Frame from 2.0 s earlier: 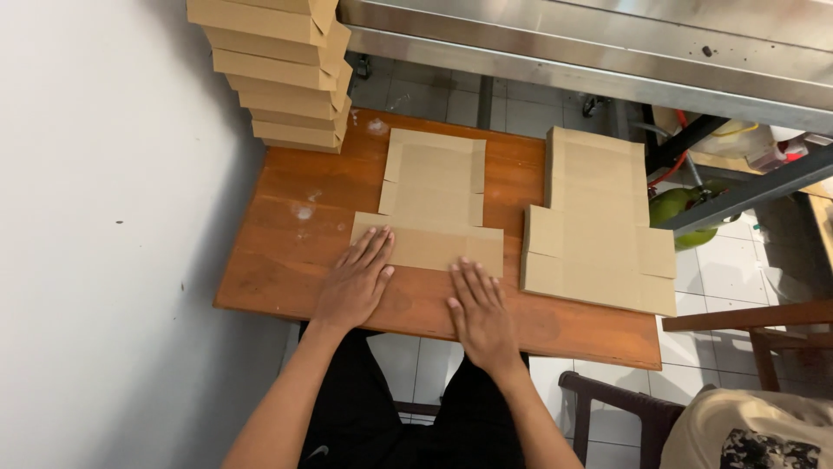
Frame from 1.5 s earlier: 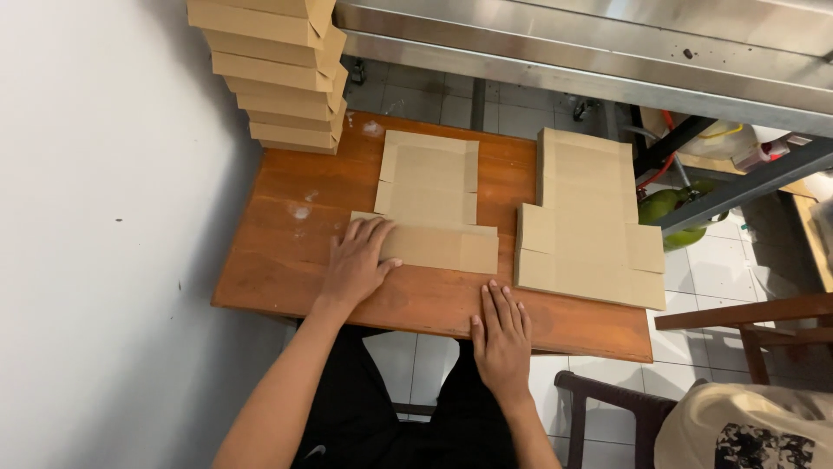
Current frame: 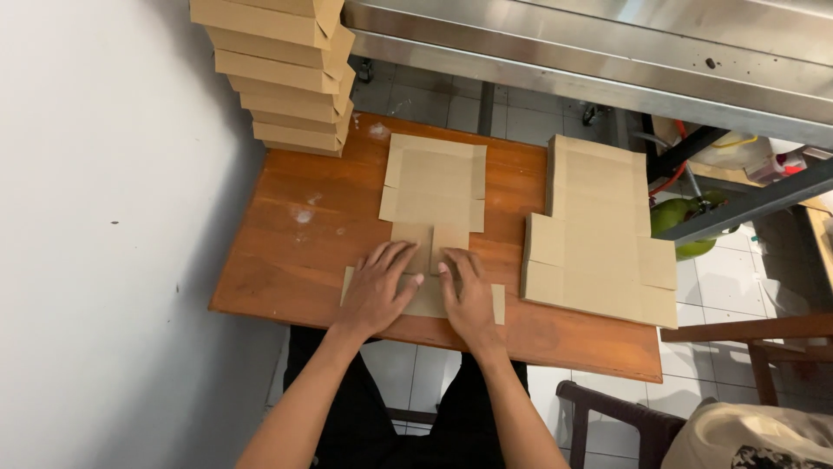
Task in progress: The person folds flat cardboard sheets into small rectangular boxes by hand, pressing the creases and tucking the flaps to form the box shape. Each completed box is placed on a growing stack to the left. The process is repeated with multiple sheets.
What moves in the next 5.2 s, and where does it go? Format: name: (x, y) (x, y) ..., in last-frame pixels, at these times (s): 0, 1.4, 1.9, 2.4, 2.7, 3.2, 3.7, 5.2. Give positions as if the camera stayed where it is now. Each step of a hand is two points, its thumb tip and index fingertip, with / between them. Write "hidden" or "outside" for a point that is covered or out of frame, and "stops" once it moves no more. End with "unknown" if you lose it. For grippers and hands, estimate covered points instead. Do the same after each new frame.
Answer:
flat brown cardboard box blank: (431, 227) (432, 222) (433, 223) (431, 226) (431, 236) (434, 244) (434, 240) (430, 270)
left hand: (417, 278)/(421, 248) (419, 263)/(412, 230) (415, 301)/(404, 263) (425, 300)/(447, 267) (407, 281)/(410, 258) (410, 244)/(380, 217) (430, 256)/(412, 217) (418, 230)/(409, 203)
right hand: (443, 265)/(443, 251) (423, 283)/(430, 255) (426, 287)/(431, 253) (429, 291)/(429, 256) (428, 300)/(428, 273) (460, 262)/(496, 226) (434, 252)/(456, 225) (463, 233)/(473, 223)

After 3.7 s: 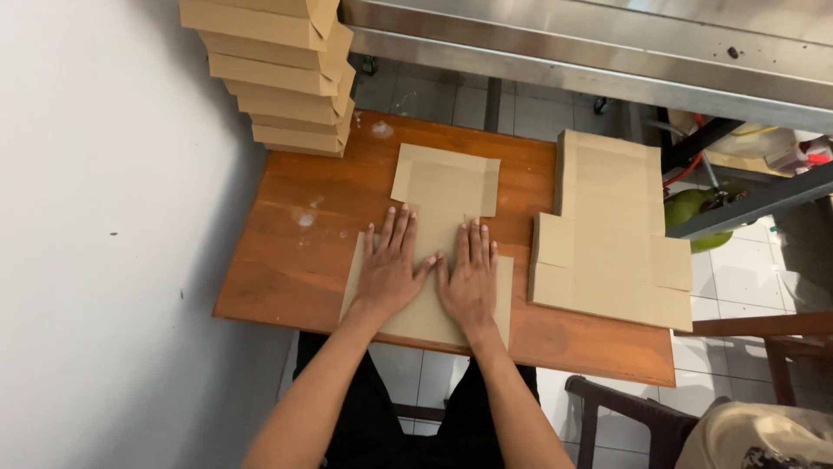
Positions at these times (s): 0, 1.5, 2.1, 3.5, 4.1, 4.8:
flat brown cardboard box blank: (437, 242) (434, 272) (433, 271) (429, 278) (439, 272) (438, 266)
left hand: (434, 259)/(415, 219) (421, 232)/(411, 205) (438, 230)/(417, 213) (431, 263)/(445, 241) (431, 232)/(425, 215) (435, 204)/(433, 177)
right hand: (438, 255)/(460, 226) (467, 234)/(478, 224) (446, 231)/(465, 215) (438, 263)/(438, 247) (471, 206)/(475, 201) (451, 219)/(467, 202)

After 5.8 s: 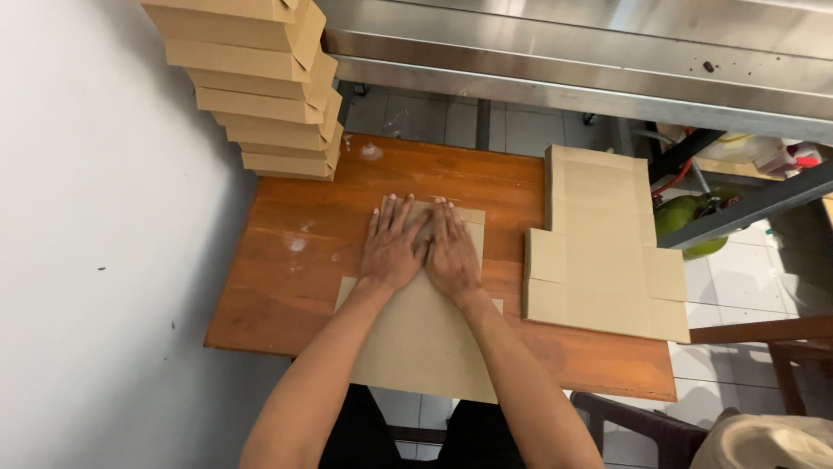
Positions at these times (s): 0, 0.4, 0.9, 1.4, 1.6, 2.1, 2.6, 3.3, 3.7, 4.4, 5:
flat brown cardboard box blank: (423, 289) (423, 291) (423, 291) (428, 291) (430, 291) (431, 292) (429, 291) (427, 289) (427, 290) (412, 291) (374, 270)
left hand: (428, 238)/(429, 212) (428, 242)/(402, 201) (420, 241)/(380, 200) (422, 228)/(401, 204) (419, 223)/(408, 194) (424, 222)/(409, 177) (401, 194)/(394, 181) (408, 210)/(411, 195) (438, 231)/(414, 197) (436, 253)/(435, 226) (447, 291)/(443, 278)
right hand: (431, 240)/(435, 202) (441, 240)/(457, 212) (449, 243)/(471, 220) (456, 224)/(464, 199) (451, 226)/(477, 194) (450, 228)/(488, 186) (477, 208)/(494, 193) (458, 215)/(469, 203) (461, 224)/(463, 203) (448, 227)/(447, 209) (485, 277)/(503, 257)

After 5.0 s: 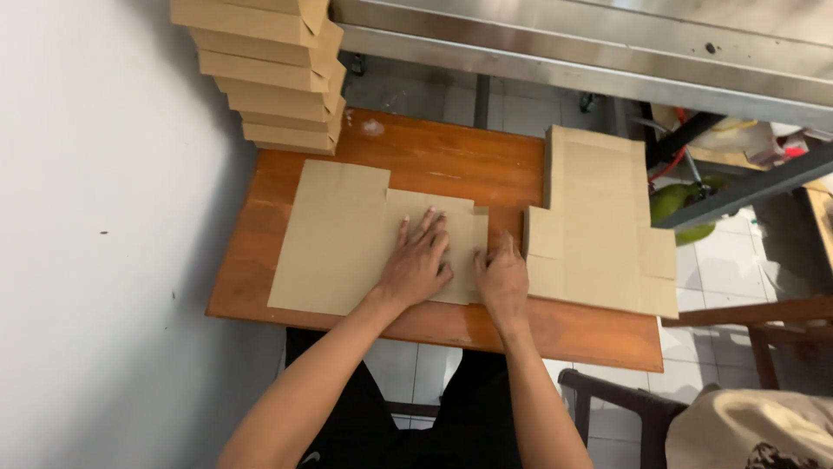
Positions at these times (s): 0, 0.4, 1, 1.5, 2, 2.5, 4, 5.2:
left hand: (448, 263)/(444, 251) (476, 296)/(473, 248) (439, 252)/(445, 223) (458, 290)/(455, 243) (441, 273)/(452, 239) (429, 255)/(443, 231) (391, 274)/(391, 243) (407, 249)/(406, 218)
right hand: (484, 252)/(503, 233) (484, 240)/(476, 210) (475, 248)/(466, 247) (465, 244)/(466, 216) (459, 332)/(460, 300) (462, 290)/(457, 280) (418, 244)/(426, 218) (429, 339)/(434, 298)

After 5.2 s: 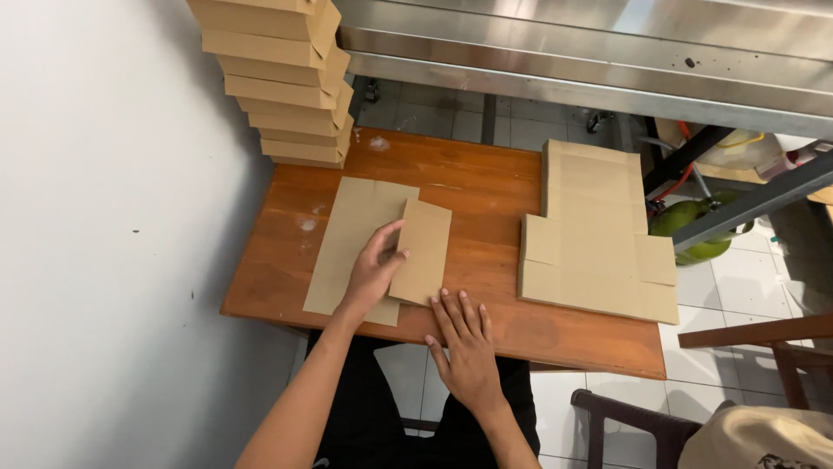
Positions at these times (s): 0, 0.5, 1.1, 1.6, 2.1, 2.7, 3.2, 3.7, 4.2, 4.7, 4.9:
flat brown cardboard box blank: (379, 253) (404, 254) (413, 255) (412, 255) (414, 258) (415, 257) (413, 260) (403, 259) (409, 256) (397, 256) (396, 252)
left hand: (406, 251)/(406, 223) (450, 253)/(455, 232) (352, 262)/(319, 247) (374, 255)/(378, 244) (381, 229)/(381, 205) (377, 308)/(365, 269) (378, 369)/(385, 339) (341, 322)/(333, 291) (352, 294)/(317, 271) (313, 278)/(312, 269) (326, 274)/(330, 263)
right hand: (427, 337)/(433, 298) (471, 332)/(488, 297) (438, 313)/(437, 289) (437, 314)/(432, 289) (438, 317)/(434, 290) (439, 317)/(436, 289) (438, 319)/(435, 290) (436, 320)/(433, 292) (430, 313)/(423, 292) (407, 295)/(402, 277) (406, 292)/(392, 268)

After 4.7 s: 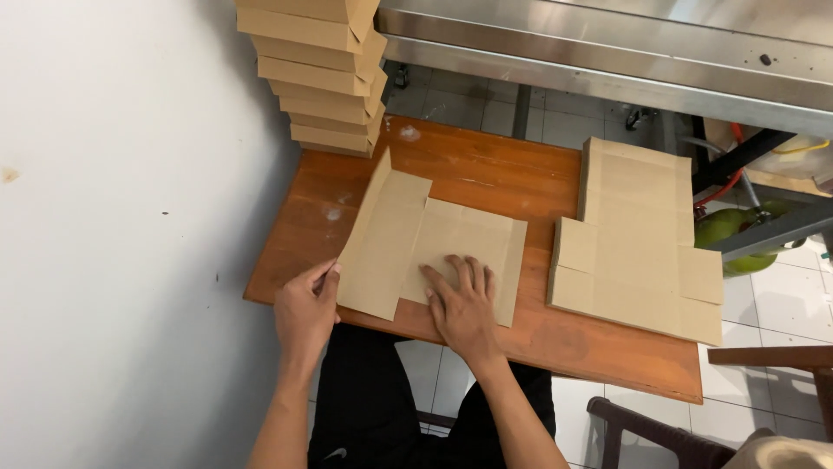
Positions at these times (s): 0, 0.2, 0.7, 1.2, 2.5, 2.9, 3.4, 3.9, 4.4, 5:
flat brown cardboard box blank: (422, 250) (422, 247) (454, 255) (453, 262) (448, 252) (436, 247) (444, 262) (458, 261) (468, 255) (463, 233)
left hand: (335, 268)/(334, 259) (349, 266)/(354, 254) (440, 278)/(454, 273) (445, 247)/(442, 219) (421, 351)/(421, 307) (353, 325)/(356, 294) (363, 305)/(348, 276) (389, 300)/(390, 271) (404, 272)/(409, 256) (444, 248)/(425, 230)
right hand: (430, 291)/(425, 272) (429, 289)/(416, 263) (510, 265)/(502, 241) (489, 277)/(497, 247) (483, 243)/(480, 224) (444, 314)/(423, 306) (447, 361)/(444, 350) (491, 354)/(476, 370) (496, 351)/(503, 374) (520, 279)/(519, 259)

